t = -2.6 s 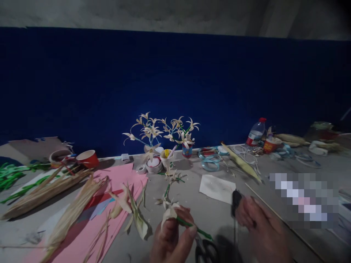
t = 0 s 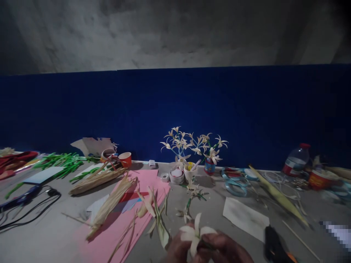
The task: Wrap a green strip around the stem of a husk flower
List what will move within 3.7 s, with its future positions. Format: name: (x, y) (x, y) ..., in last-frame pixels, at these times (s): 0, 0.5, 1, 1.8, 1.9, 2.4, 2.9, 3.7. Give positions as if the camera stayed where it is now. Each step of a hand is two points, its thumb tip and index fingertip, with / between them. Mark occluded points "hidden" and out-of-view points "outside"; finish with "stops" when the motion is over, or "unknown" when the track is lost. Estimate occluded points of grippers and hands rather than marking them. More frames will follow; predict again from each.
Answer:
husk flower with green stem: hidden hidden (185, 215) (195, 225) (195, 225) (194, 230) (196, 237) (198, 229)

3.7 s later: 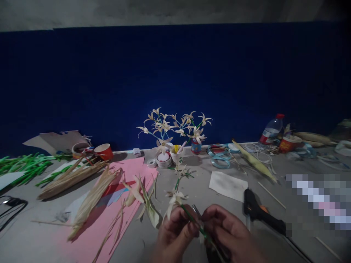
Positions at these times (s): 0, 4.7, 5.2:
husk flower with green stem: (184, 210) (158, 207) (160, 201)
left hand: (196, 221)/(196, 229) (173, 208)/(175, 212) (174, 207)/(173, 209)

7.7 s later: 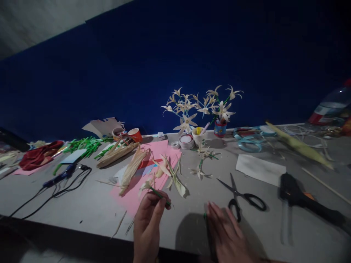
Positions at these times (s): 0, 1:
husk flower with green stem: (154, 191) (141, 192)
left hand: (162, 198)/(164, 202) (151, 202)/(153, 201)

